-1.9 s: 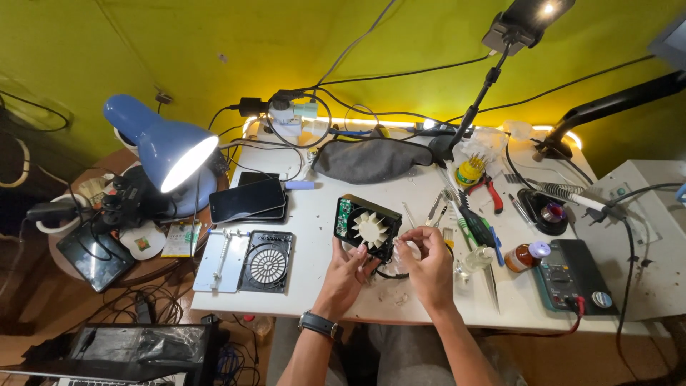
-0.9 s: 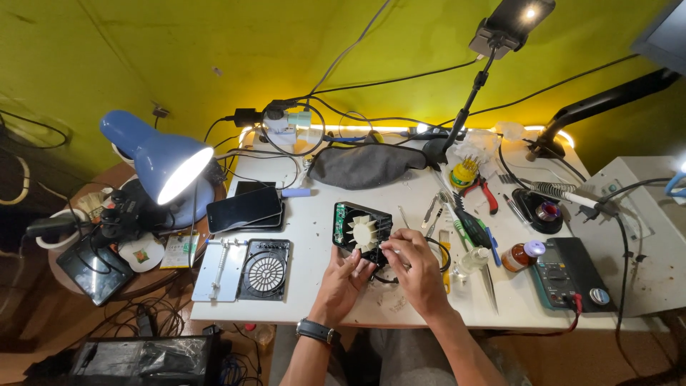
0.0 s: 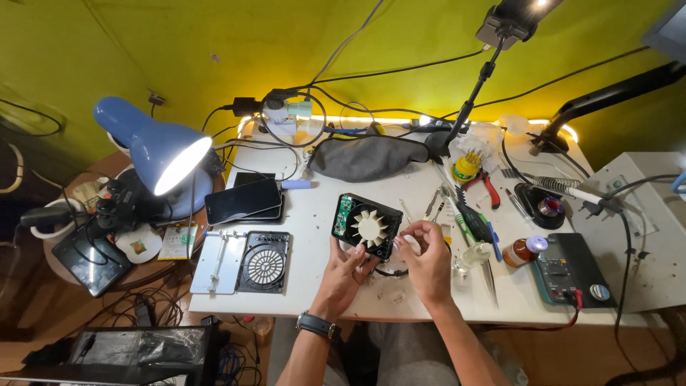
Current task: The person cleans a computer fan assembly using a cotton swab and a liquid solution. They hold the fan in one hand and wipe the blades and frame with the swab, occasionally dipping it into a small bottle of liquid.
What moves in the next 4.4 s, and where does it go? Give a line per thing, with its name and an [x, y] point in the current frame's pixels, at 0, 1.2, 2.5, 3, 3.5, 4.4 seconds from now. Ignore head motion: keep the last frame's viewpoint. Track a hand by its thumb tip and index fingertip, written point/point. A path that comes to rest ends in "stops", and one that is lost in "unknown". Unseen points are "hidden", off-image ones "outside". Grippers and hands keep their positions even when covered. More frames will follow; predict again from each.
right hand: [398, 240]/[410, 227] [414, 248]/[416, 243] [398, 238]/[415, 227] [403, 243]/[417, 234] [408, 241]/[409, 237] [400, 232]/[409, 223]

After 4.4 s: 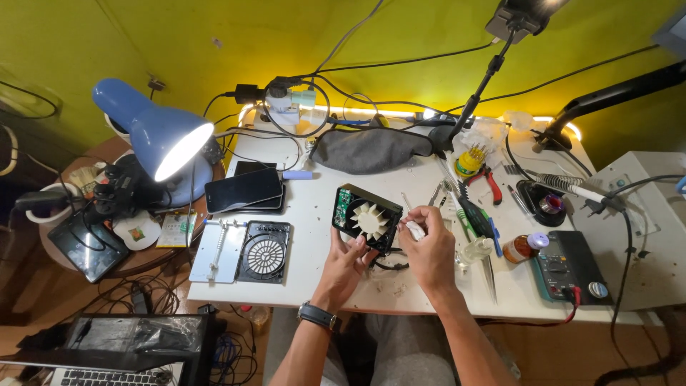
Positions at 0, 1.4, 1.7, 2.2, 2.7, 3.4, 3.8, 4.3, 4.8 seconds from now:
white cleaning wipe: [414, 229] [424, 238] [418, 239] [414, 248] [411, 239] [412, 237] [419, 240] stops
left hand: [361, 241]/[338, 219] [367, 237]/[337, 204] [366, 237]/[334, 207] [358, 239]/[342, 216] [358, 239]/[336, 212] [361, 235]/[332, 208] [362, 236]/[335, 208] [363, 235]/[335, 207] [361, 239]/[336, 214]
right hand: [403, 224]/[412, 216] [412, 238]/[428, 225] [403, 238]/[423, 226] [409, 240]/[412, 233] [403, 230]/[408, 222] [406, 234]/[414, 213] [409, 237]/[421, 220] [408, 235]/[421, 219] [414, 229]/[415, 222]

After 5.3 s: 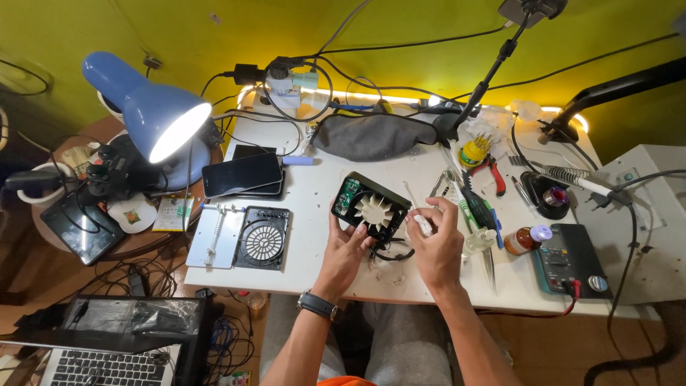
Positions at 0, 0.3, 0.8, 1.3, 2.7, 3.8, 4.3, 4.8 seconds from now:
white cleaning wipe: [421, 223] [424, 230] [421, 240] [423, 256] [410, 225] [409, 219] [418, 232] [422, 237]
right hand: [411, 218]/[428, 201] [411, 224]/[431, 206] [409, 227]/[431, 206] [429, 233]/[425, 213] [396, 213]/[405, 209] [407, 214]/[417, 200] [416, 216]/[416, 211] [420, 217]/[421, 214]

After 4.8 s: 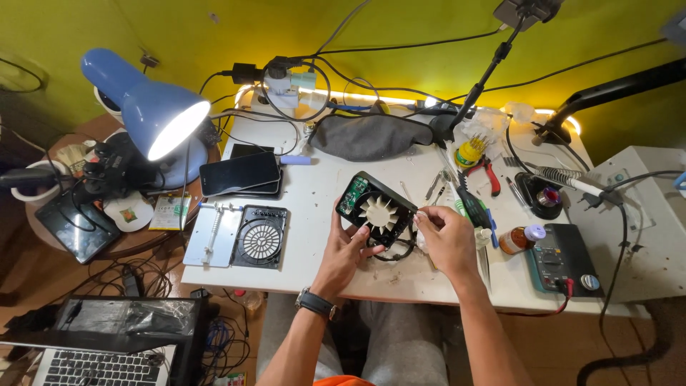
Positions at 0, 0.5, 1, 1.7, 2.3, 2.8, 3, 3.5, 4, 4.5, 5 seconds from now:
black fan assembly with cream blades: [376, 209] [378, 209] [362, 203] [365, 204] [367, 204] [365, 204] [368, 207] [372, 208] [366, 207] stops
white cleaning wipe: [420, 236] [422, 238] [426, 240] [412, 220] [415, 234] [413, 235] [417, 234] [420, 213] [416, 229] [412, 222] [416, 219]
right hand: [418, 217]/[419, 214] [417, 217]/[419, 214] [428, 219]/[429, 214] [403, 206]/[405, 203] [406, 208]/[405, 207] [405, 210]/[404, 212] [410, 209]/[407, 210] [416, 209]/[420, 207] [412, 212]/[413, 211] [406, 209]/[410, 207] [401, 209]/[401, 205]

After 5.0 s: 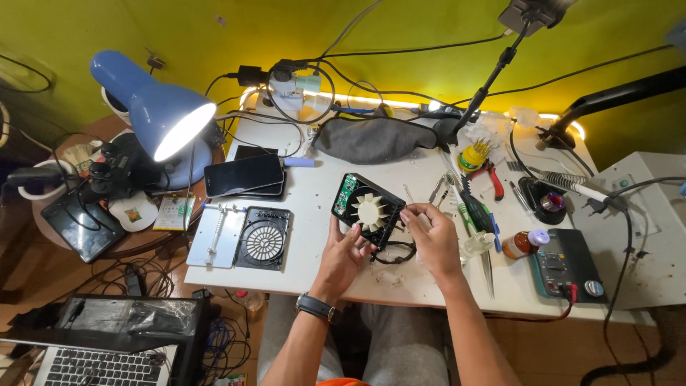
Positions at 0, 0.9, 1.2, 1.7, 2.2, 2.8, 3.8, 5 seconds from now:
white cleaning wipe: [418, 222] [426, 235] [418, 231] [415, 231] [420, 234] [417, 230] [426, 222] [413, 239]
left hand: [356, 228]/[338, 208] [353, 224]/[338, 208] [357, 226]/[338, 207] [361, 223]/[334, 195] [359, 224]/[330, 195] [371, 231]/[337, 201] [371, 230]/[334, 197] [368, 231]/[333, 203]
right hand: [403, 212]/[403, 208] [425, 223]/[422, 214] [415, 212]/[421, 202] [416, 210]/[427, 204] [416, 217]/[436, 206] [414, 216]/[417, 210] [416, 218]/[437, 209] [414, 222]/[413, 211]

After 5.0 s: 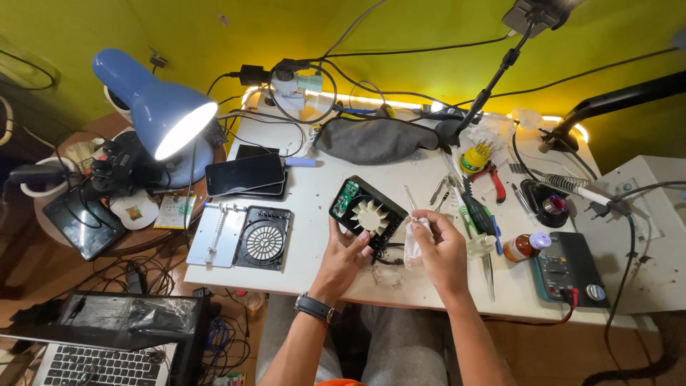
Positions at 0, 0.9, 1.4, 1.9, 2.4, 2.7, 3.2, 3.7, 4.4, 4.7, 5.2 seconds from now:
black fan assembly with cream blades: [369, 213] [372, 214] [374, 217] [367, 211] [374, 217] [373, 216] [374, 220] stops
white cleaning wipe: [414, 241] [414, 246] [424, 252] [431, 245] [422, 239] [414, 241] [411, 236] [414, 235] [411, 243] stops
left hand: [368, 233]/[333, 204] [362, 227]/[341, 210] [361, 226]/[347, 211] [352, 224]/[338, 210] [372, 233]/[353, 204] [369, 230]/[356, 207] [366, 230]/[350, 208] [369, 232]/[352, 206] [371, 224]/[364, 207] [373, 229]/[357, 204] [371, 227]/[362, 210]
right hand: [414, 225]/[413, 213] [420, 227]/[419, 219] [425, 243]/[428, 235] [420, 247]/[439, 226] [421, 243]/[431, 220] [419, 242]/[427, 221] [415, 244]/[420, 221] [418, 241]/[425, 219] [412, 248]/[418, 223] stops

